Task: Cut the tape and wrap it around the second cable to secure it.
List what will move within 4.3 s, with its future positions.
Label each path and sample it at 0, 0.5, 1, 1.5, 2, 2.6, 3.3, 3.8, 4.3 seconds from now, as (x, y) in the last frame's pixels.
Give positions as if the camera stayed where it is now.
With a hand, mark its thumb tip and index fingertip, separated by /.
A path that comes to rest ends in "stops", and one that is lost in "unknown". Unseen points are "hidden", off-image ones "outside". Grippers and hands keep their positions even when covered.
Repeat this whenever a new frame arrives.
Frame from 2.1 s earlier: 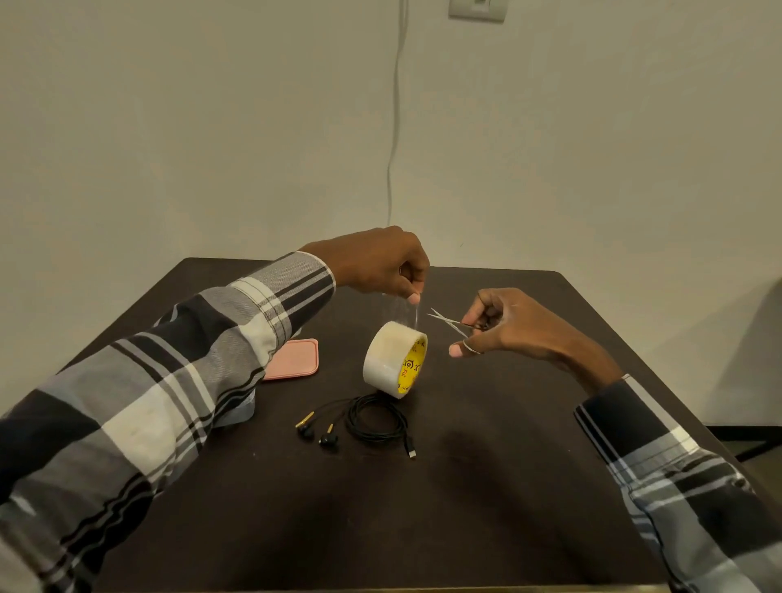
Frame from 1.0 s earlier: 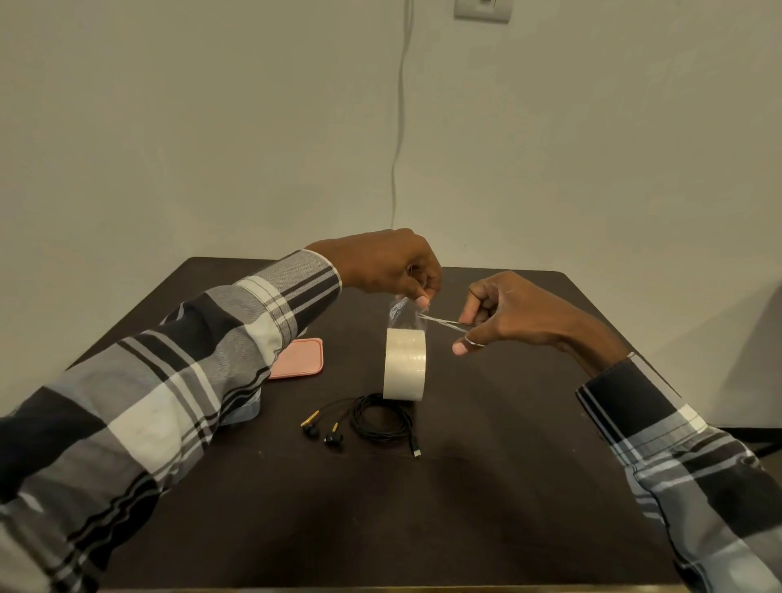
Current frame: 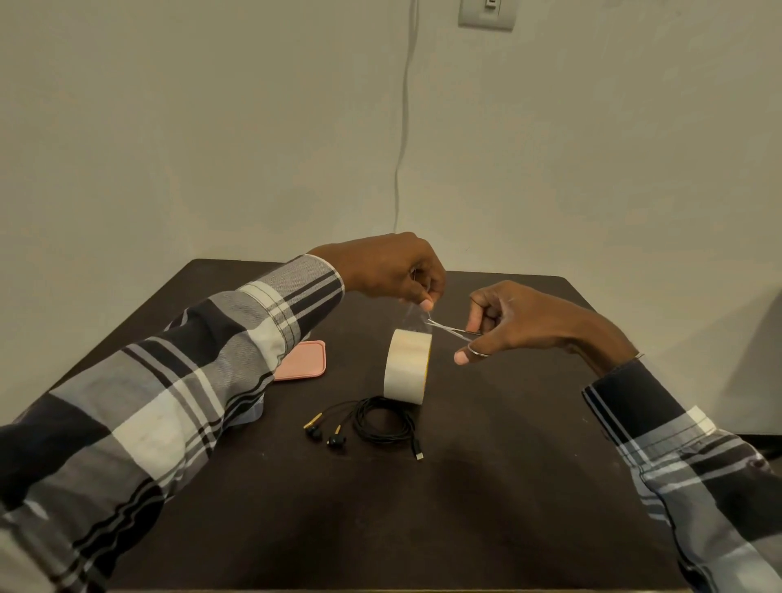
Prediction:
roll of clear tape: (407, 367) (416, 372) (414, 373) (417, 370) (414, 370) (372, 352) (344, 343) (428, 339) (497, 381)
small metal scissors: (452, 330) (452, 327) (449, 331) (444, 328) (455, 330) (430, 313) (371, 327) (433, 350) (503, 378)
piece of clear tape: (417, 314) (419, 315) (423, 316) (427, 314) (429, 314) (405, 298) (345, 280) (372, 289) (458, 335)
left hand: (433, 304)/(429, 303) (441, 307)/(438, 306) (440, 307)/(437, 305) (444, 306)/(443, 302) (442, 311)/(440, 309) (423, 290)/(421, 287) (343, 275)/(342, 269) (372, 285)/(371, 278) (457, 335)/(457, 326)
right hand: (455, 356)/(472, 337) (457, 353)/(472, 331) (452, 357)/(469, 339) (445, 349)/(466, 334) (456, 355)/(473, 337) (421, 339)/(440, 325) (370, 349)/(374, 333) (453, 356)/(439, 346) (503, 387)/(496, 363)

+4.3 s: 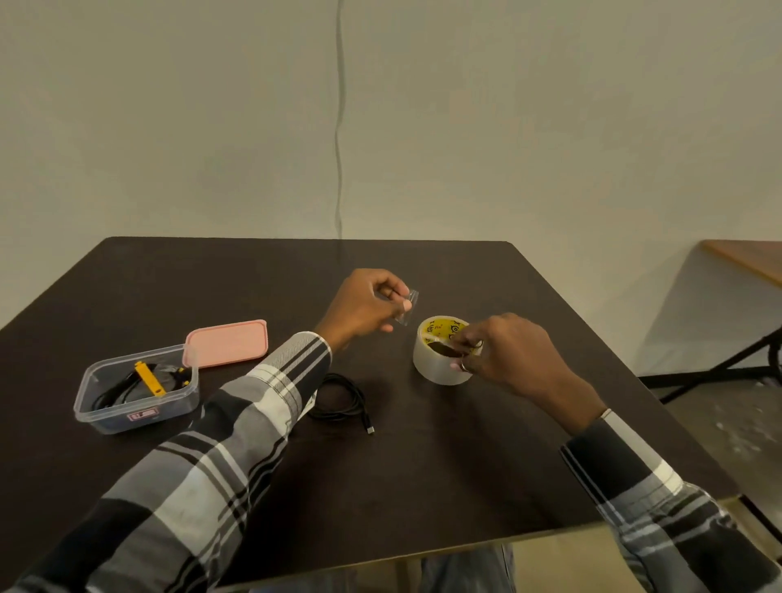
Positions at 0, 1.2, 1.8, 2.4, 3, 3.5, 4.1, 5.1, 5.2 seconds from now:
roll of clear tape: (445, 350) (432, 363) stops
piece of clear tape: (407, 306) (404, 313) (409, 312) (378, 316) (357, 349) (333, 357) (337, 318) (350, 317) (347, 318)
coiled black earphone cable: (338, 399) (338, 399) (338, 399) (338, 399) (337, 398) (340, 397) (340, 364) (353, 364) (353, 364)
left hand: (407, 305)/(406, 296) (399, 316)/(401, 305) (403, 316)/(404, 305) (370, 321)/(372, 308) (333, 382)/(327, 366) (322, 374)/(316, 383) (327, 330)/(332, 332) (344, 316)/(346, 334) (337, 316)/(345, 333)
right hand: (453, 354)/(446, 332) (448, 347)/(462, 340) (444, 305)/(456, 309) (384, 309)/(396, 294) (360, 341)/(374, 322) (337, 375)/(349, 343) (339, 332)/(354, 303) (342, 330)/(355, 278) (344, 333)/(357, 278)

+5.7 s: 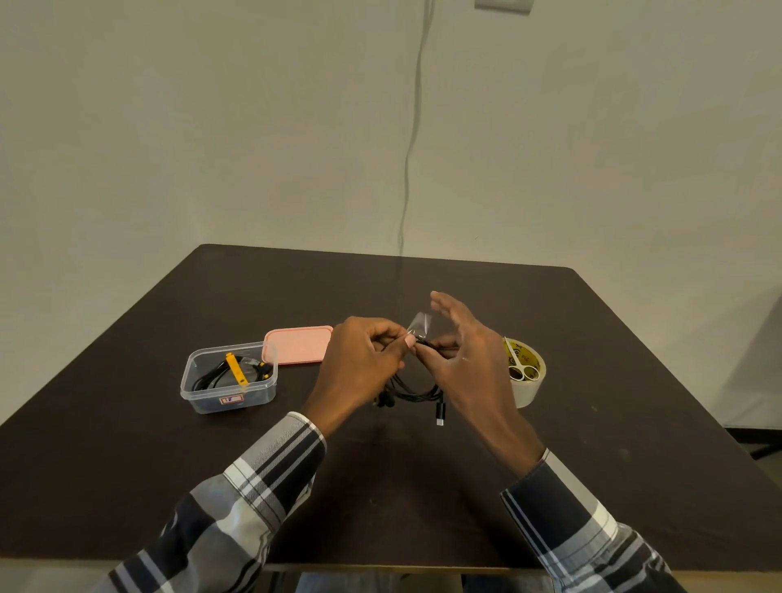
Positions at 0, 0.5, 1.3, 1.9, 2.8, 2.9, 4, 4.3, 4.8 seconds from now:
coiled black earphone cable: (414, 374) (416, 371) (423, 374) (427, 368) (427, 368) (428, 367) (427, 364) (426, 370) (433, 366)
right hand: (408, 341)/(435, 287) (413, 342)/(424, 320) (430, 334)/(428, 320) (429, 338)/(446, 312) (433, 332)/(452, 320) (434, 333)/(446, 327) (433, 334)/(422, 337) (437, 341)/(429, 331) (427, 349)/(427, 330)

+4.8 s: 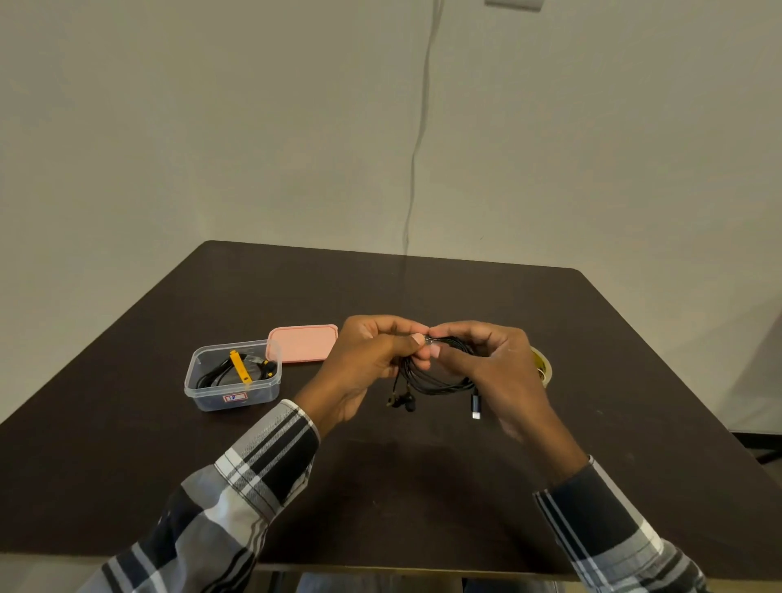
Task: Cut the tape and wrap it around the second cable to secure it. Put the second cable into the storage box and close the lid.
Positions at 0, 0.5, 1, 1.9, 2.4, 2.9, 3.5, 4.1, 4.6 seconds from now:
piece of clear tape: (429, 340) hidden hidden (390, 311) (243, 288) (239, 331) hidden hidden hidden
coiled black earphone cable: (439, 367) (436, 378) (434, 378) (383, 342) (238, 319) (242, 350) (250, 374) (254, 384) (254, 384)
left hand: (421, 339)/(428, 331) (429, 355)/(438, 345) (429, 348)/(436, 330) (366, 334)/(372, 328) (217, 306)/(225, 307) (216, 338)/(227, 354) (236, 352)/(221, 364) (240, 353)/(232, 362) (247, 323)/(245, 339)
right hand: (433, 350)/(433, 330) (440, 336)/(436, 338) (437, 338)/(442, 333) (411, 325)/(409, 314) (267, 310)/(268, 303) (262, 341)/(261, 336) (267, 355)/(269, 348) (272, 342)/(277, 350) (341, 340)/(344, 337)

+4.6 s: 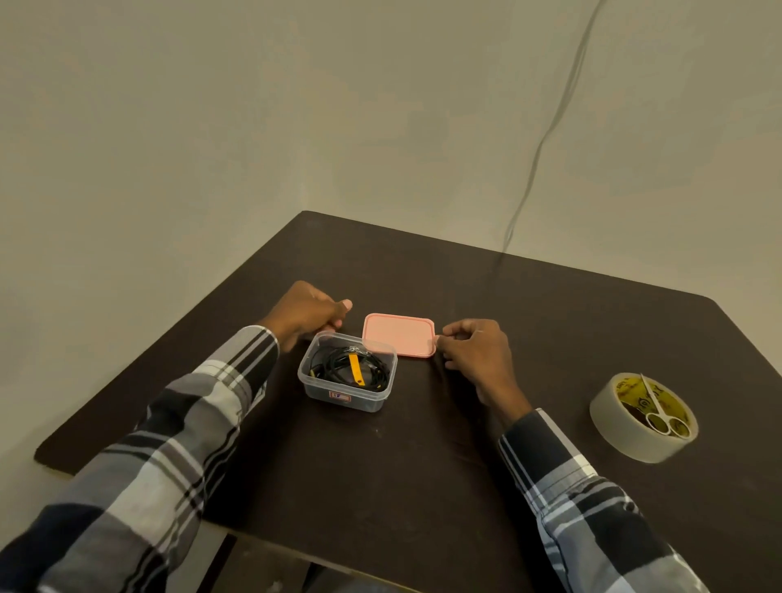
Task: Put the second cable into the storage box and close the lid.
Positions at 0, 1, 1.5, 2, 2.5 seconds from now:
pink plastic lid: (400, 335) (359, 338) (359, 355) stops
left hand: (347, 305)/(342, 320) (321, 323)/(317, 309) (321, 334)/(326, 330) (327, 339)/(327, 337) (333, 348)/(326, 336)
right hand: (438, 339)/(442, 336) (403, 341)/(397, 334) (400, 356)/(401, 360) (400, 349)/(396, 359) (395, 364)/(401, 359)

